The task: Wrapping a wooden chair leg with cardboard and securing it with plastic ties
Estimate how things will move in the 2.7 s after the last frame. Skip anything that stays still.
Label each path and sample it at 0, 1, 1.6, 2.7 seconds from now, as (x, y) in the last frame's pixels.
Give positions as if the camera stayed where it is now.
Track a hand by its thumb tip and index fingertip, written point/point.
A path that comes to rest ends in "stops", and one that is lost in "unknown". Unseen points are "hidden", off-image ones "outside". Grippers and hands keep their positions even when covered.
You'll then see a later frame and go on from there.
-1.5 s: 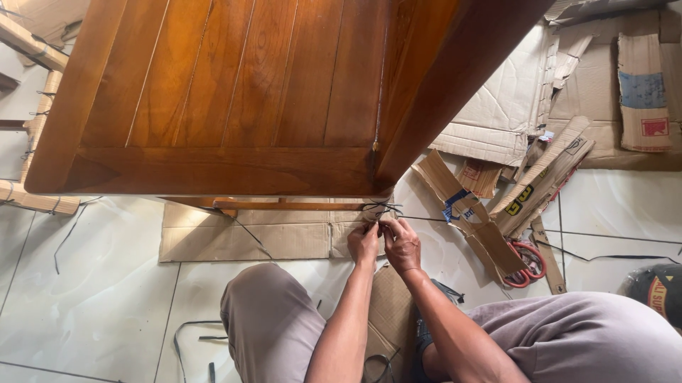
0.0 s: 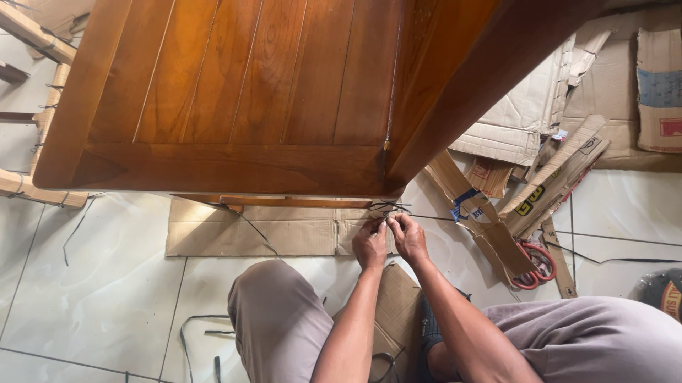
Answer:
black plastic tie: (386, 217) (390, 210) (393, 217) (384, 248)
left hand: (383, 224)/(383, 222) (380, 220)/(379, 219) (374, 223)/(373, 223) (309, 212)/(310, 208)
right hand: (389, 221)/(388, 222) (403, 212)/(405, 202) (417, 209)/(420, 208) (446, 193)/(434, 165)

